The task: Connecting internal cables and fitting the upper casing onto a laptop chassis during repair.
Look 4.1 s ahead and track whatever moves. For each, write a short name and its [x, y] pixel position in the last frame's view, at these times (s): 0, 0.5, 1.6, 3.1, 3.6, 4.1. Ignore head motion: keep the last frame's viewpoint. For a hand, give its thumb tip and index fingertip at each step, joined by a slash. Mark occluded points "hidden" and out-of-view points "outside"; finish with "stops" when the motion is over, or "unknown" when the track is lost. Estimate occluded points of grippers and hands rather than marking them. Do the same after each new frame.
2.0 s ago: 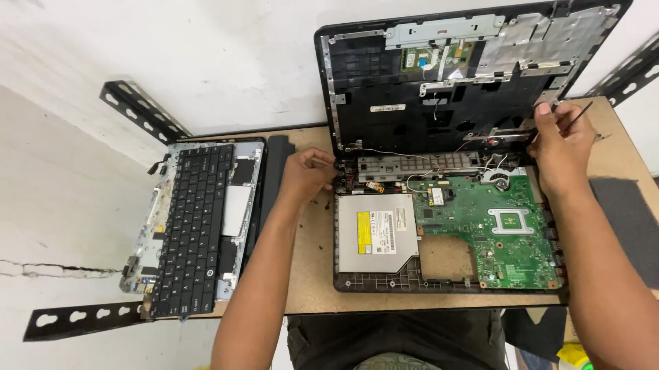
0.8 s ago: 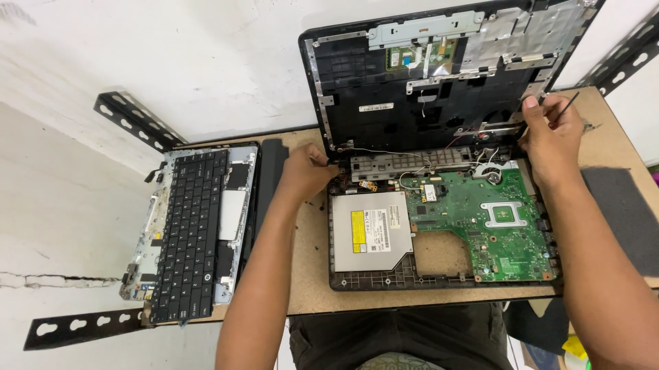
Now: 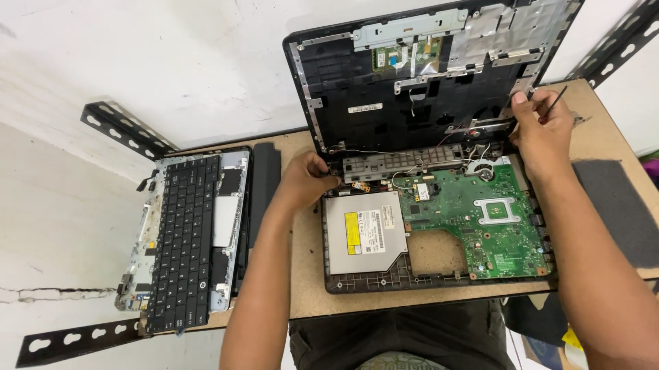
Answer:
left hand: [339, 179]/[325, 174] [340, 176]/[326, 173] [338, 179]/[326, 177] [334, 182]/[341, 181] [333, 178]/[341, 174] [325, 178]/[343, 175]

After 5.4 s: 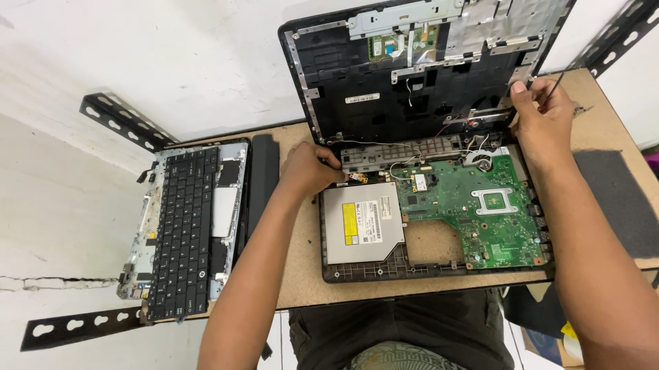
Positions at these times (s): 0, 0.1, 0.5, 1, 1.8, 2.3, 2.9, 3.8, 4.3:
orange-handled screwdriver: [544, 103] [543, 103] [544, 103] [543, 102] [542, 103] [542, 103] [548, 101] [543, 152] [543, 152]
left hand: [347, 177]/[342, 171] [347, 177]/[342, 170] [325, 164]/[342, 167] [321, 163]/[341, 170] [351, 179]/[343, 176] [345, 177]/[360, 156] [357, 168]/[369, 164] [341, 173]/[350, 168] [346, 179]/[342, 178]
right hand: [520, 82]/[530, 95] [520, 82]/[529, 95] [520, 83]/[530, 96] [519, 83]/[528, 95] [520, 84]/[529, 93] [519, 84]/[528, 94] [521, 84]/[542, 76] [386, 181]/[384, 177] [382, 177]/[384, 178]

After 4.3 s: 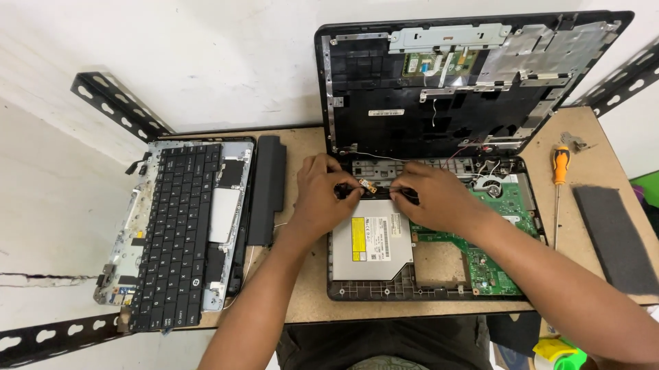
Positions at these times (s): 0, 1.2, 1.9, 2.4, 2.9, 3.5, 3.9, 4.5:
left hand: [357, 191]/[354, 190] [357, 197]/[347, 196] [358, 197]/[353, 194] [364, 194]/[360, 192] [365, 198]/[365, 197] [364, 193]/[362, 194] [361, 191]/[358, 199] [369, 186]/[372, 187]

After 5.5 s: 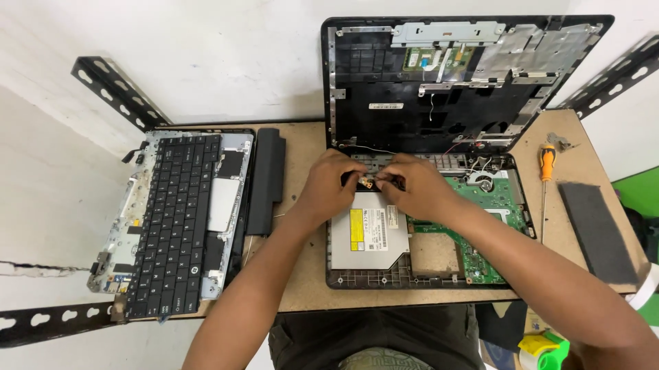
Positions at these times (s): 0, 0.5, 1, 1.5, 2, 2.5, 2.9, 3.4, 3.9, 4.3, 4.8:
left hand: [356, 173]/[366, 170] [350, 176]/[358, 172] [356, 177]/[362, 175] [353, 177]/[356, 179] [364, 185]/[368, 181] [363, 182]/[361, 187] [354, 181]/[354, 178] [352, 177]/[358, 175] stops
right hand: [381, 184]/[380, 183] [391, 173]/[379, 166] [389, 168]/[379, 165] [386, 178]/[382, 176] [394, 172]/[387, 170] stops

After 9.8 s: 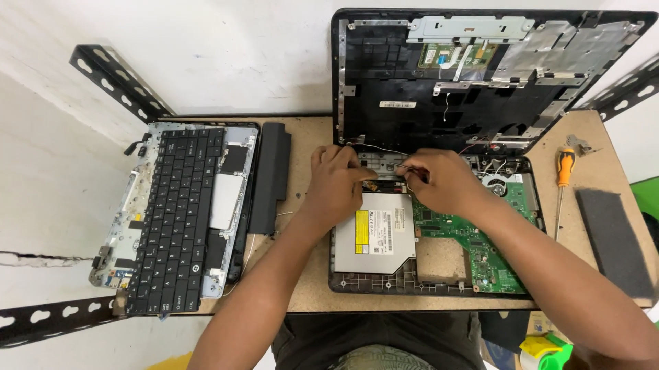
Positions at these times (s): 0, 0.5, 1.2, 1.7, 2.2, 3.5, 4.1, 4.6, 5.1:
thin white internal cable: [389, 177] [389, 177] [388, 175] [386, 176] [379, 176] [401, 176] stops
left hand: [360, 177]/[375, 177] [360, 176]/[374, 177] [362, 177]/[376, 177] [362, 179]/[373, 179] [358, 174]/[368, 171] [388, 186]/[389, 179] [390, 188]/[393, 178] stops

